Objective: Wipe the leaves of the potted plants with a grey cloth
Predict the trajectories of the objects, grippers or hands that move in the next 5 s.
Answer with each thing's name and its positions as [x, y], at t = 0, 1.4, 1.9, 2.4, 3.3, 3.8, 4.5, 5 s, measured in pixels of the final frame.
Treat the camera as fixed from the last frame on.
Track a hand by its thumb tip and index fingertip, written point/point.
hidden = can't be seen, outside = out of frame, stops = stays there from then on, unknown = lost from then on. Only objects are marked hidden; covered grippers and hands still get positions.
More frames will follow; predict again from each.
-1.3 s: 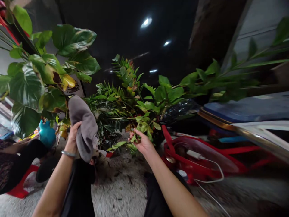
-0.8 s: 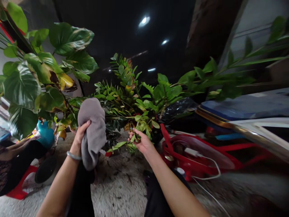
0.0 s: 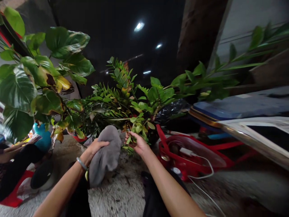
grey cloth: [105, 154] [79, 124] [78, 132] [85, 141] [99, 159] [103, 148] [102, 130] [108, 147]
left hand: [110, 142]/[110, 139] [78, 121]/[80, 120] [76, 126]/[77, 126] unknown

